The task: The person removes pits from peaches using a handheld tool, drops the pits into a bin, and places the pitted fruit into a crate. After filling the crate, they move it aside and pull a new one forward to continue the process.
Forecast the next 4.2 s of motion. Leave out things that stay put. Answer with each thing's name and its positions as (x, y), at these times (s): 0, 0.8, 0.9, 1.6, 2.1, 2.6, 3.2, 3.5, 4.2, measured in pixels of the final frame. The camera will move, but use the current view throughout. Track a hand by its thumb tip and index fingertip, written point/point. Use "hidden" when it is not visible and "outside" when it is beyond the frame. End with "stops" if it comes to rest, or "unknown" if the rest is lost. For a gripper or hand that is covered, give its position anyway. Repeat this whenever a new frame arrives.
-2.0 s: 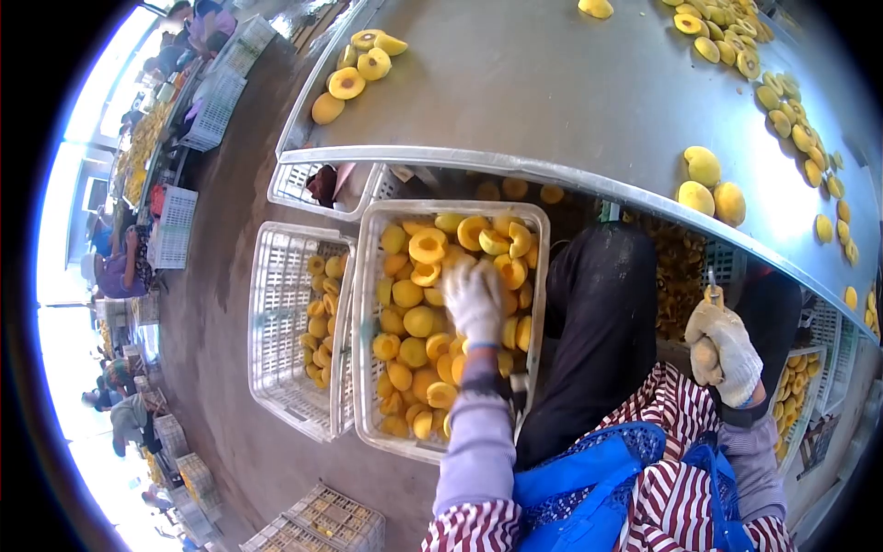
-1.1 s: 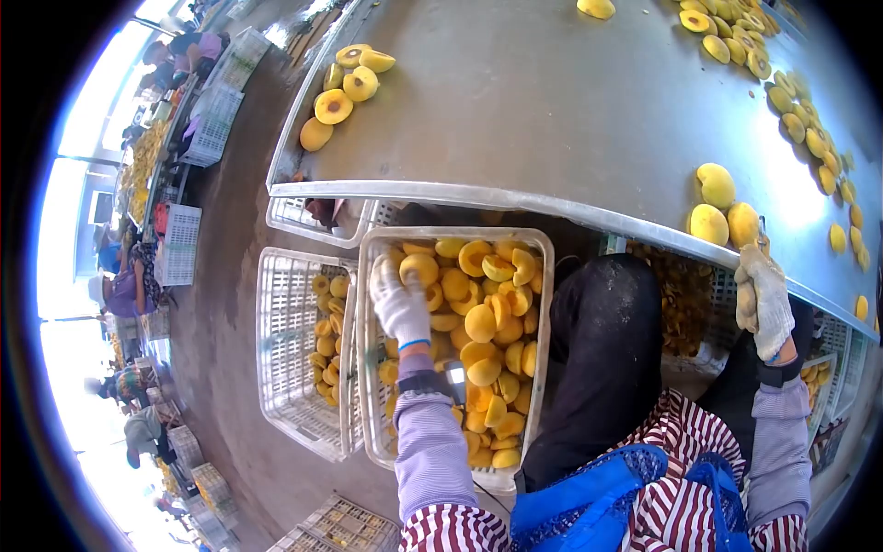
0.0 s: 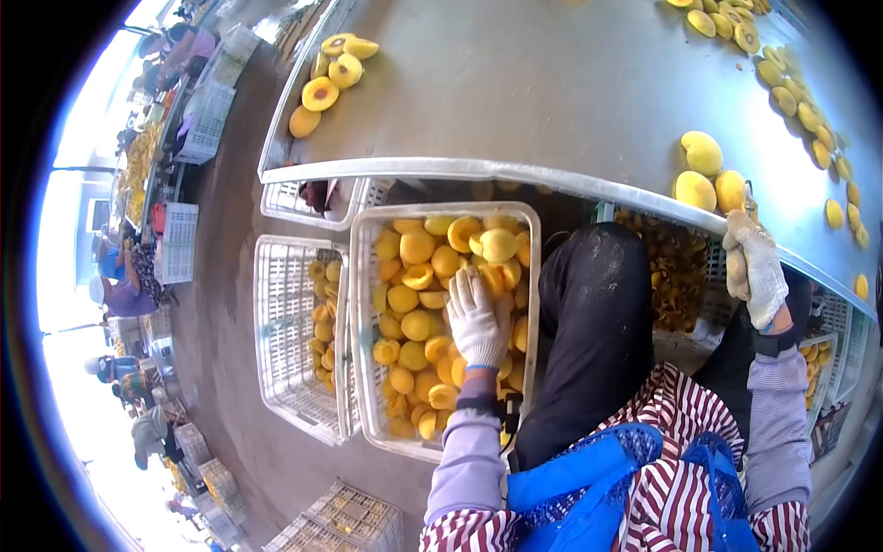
wooden-handled pitting tool: (751, 206) (750, 206) (750, 203) hidden hidden (801, 300) (813, 310) (805, 318) (818, 358)
yellow peach half: (701, 152) (701, 152) (701, 152) (701, 152) (701, 152) (701, 152) (758, 169) (790, 255) (825, 315)
left hand: (505, 298)/(472, 270) (473, 352)/(452, 337) (473, 353)/(453, 338) (532, 308)/(512, 280) (723, 195)/(694, 148) (692, 133)/(665, 103) (786, 141)/(775, 144) (839, 218)/(808, 213) (869, 291)/(850, 275)
right hand: (736, 214)/(736, 243) (736, 211)/(734, 239) (737, 212)/(734, 241) (735, 218)/(733, 243) (781, 253)/(772, 270) (793, 313)/(784, 316) (810, 327)/(797, 319) (805, 344)/(791, 318) (822, 385)/(790, 387)

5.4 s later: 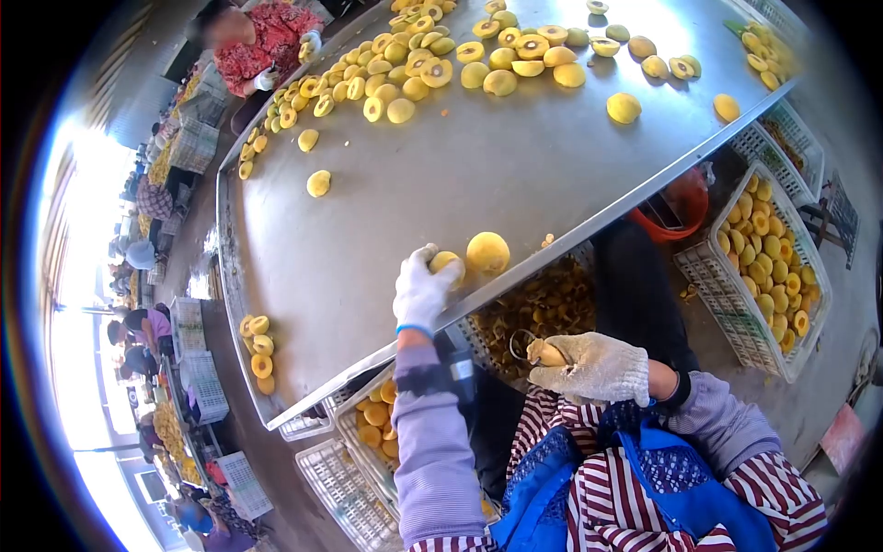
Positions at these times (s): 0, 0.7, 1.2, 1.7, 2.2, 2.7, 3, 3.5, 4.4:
wooden-handled pitting tool: (541, 352) (530, 353) (539, 366) (550, 373) (550, 400) (545, 364) (558, 352) (546, 339) (554, 354)
yellow peach half: (446, 266) (499, 335) (519, 336) (538, 337) (534, 358) hidden hidden hidden hidden
yellow peach half: (487, 253) (487, 253) (487, 253) (487, 253) (487, 253) (487, 253) (485, 240) (490, 311) (514, 334)
left hand: (461, 259)/(435, 246) (448, 331)/(484, 284) (478, 313)/(508, 280) (521, 326)/(525, 292) (460, 334)/(541, 302) (425, 344)/(408, 328) (504, 244)/(471, 222) (472, 293)/(484, 270) (473, 325)/(507, 283)
right hand: (531, 378)/(530, 370) (515, 385)/(513, 358) (530, 397)/(537, 408) (545, 397)/(567, 424) (556, 421)/(558, 439) (539, 391)/(542, 399) (548, 374)/(541, 374) (536, 361)/(544, 358) (541, 373)/(535, 357)

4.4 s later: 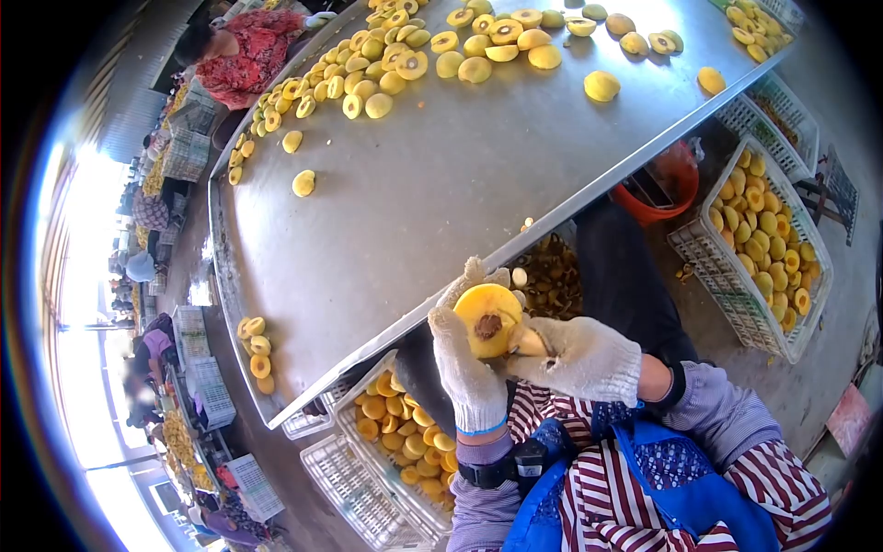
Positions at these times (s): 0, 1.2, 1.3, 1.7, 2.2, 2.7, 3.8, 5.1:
wooden-handled pitting tool: (527, 339) (545, 337) (546, 337) (549, 352) (548, 392) (545, 364) (473, 256) (492, 224)
yellow peach half: (487, 320) (545, 299) (550, 302) (559, 312) (528, 351) hidden hidden hidden
left hand: (433, 312)/(474, 269) (521, 278)/(513, 257) (537, 282)/(526, 266) (527, 310)/(539, 269) (452, 328)/(533, 280) (400, 420)/(383, 415) (339, 351)/(333, 347) (237, 315)/(224, 322)
right hand: (512, 360)/(510, 343) (538, 362)/(557, 389) (553, 353)/(572, 390) (560, 356)/(583, 396) (558, 388)/(549, 421) (558, 388)/(573, 403) (464, 279)/(471, 278) (492, 238)/(498, 250)

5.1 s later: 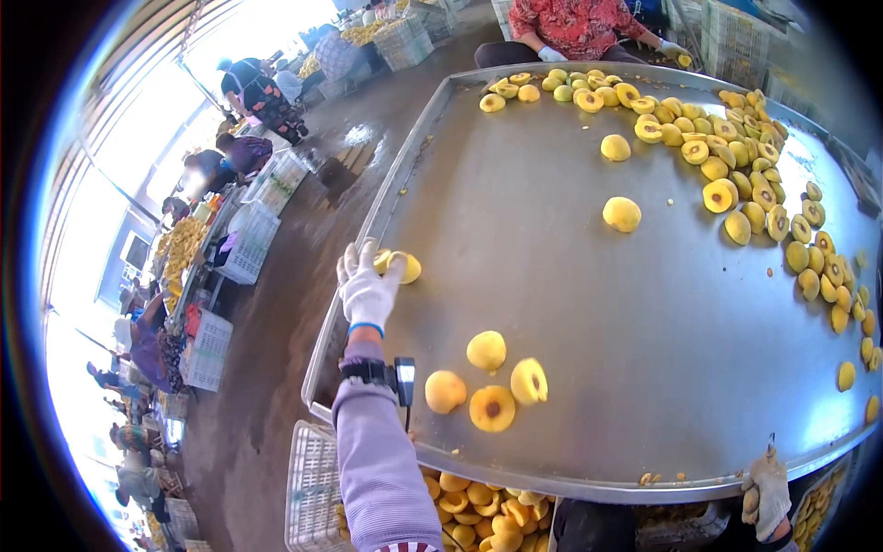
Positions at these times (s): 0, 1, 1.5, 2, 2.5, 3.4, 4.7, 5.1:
wooden-handled pitting tool: (771, 453) (771, 462) (794, 467) (828, 460) (858, 423) (852, 423) (855, 407) (848, 413)
orange peach half: (444, 391) (461, 439) (604, 464) (725, 461) stops
left hand: (400, 261)/(368, 245) (551, 403)/(533, 376) (561, 412)/(524, 389) (698, 364)/(686, 343) (829, 342)/(824, 321) (829, 394)/(824, 379) outside outside
right hand: (762, 463)/(757, 475) (754, 473)/(753, 483) (780, 476)/(775, 486) (821, 465)/(810, 480) (857, 420)/(852, 418) (849, 424)/(852, 423) (849, 415)/(841, 417) (841, 421)/(834, 422)

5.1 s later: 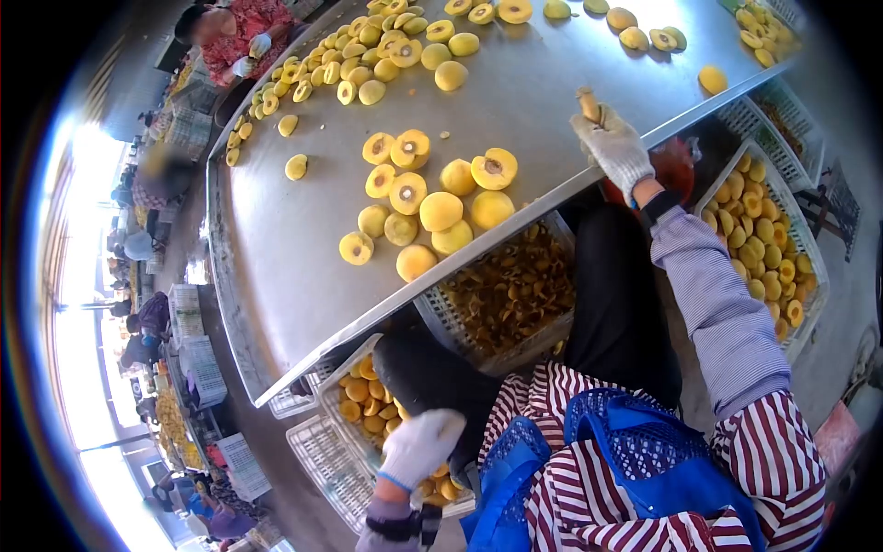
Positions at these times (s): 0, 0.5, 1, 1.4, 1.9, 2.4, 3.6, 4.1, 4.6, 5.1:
wooden-handled pitting tool: (588, 103) (577, 111) (576, 113) (577, 109) (580, 106) (582, 110) (572, 117) stops
white crate of peach pits: (504, 293) (504, 293) (504, 293) (504, 293) (504, 293) (520, 296) (536, 308) (525, 310) (525, 302) (513, 298)
left hand: (461, 425)/(457, 421) (536, 304)/(533, 295) (486, 279)/(477, 270) (429, 307)/(438, 301) (385, 261)/(380, 253) (488, 298)/(473, 284) (561, 287)/(558, 275) (511, 286)/(505, 275) (481, 279)/(471, 271) (510, 309)/(510, 301)
right hand: (574, 118)/(579, 126) (563, 125)/(572, 134) stops

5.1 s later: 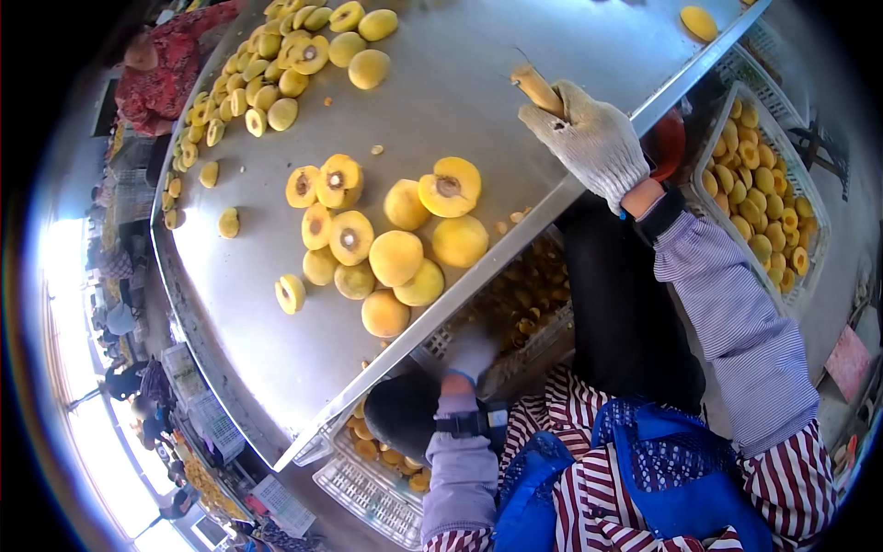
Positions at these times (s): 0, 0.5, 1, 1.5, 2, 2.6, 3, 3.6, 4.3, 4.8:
wooden-handled pitting tool: (537, 88) (544, 88) (555, 155) (496, 207) (505, 229) (517, 210) stops
small peach half with pit: (290, 293) (284, 298) (305, 276) (287, 307) stops
folding stool with woven seat: hidden hidden hidden hidden hidden (512, 424) (571, 425) (556, 404) (560, 417) (519, 461)
left hand: (504, 331)/(501, 319) (303, 327)/(294, 314) (312, 291)/(277, 289) (332, 367)/(327, 357) (338, 356)/(327, 342) (348, 359)/(340, 343) (344, 359)/(340, 347) (498, 409)/(489, 392) (473, 398)/(471, 381) outside
right hand: (527, 112)/(557, 115) (531, 112)/(549, 119) (530, 199)/(540, 204) (497, 243)/(483, 207) (471, 232)/(452, 192) (538, 403)/(530, 374) (581, 396)/(581, 379) (590, 303)/(595, 305) (573, 391)/(581, 354) (532, 439)/(538, 401)

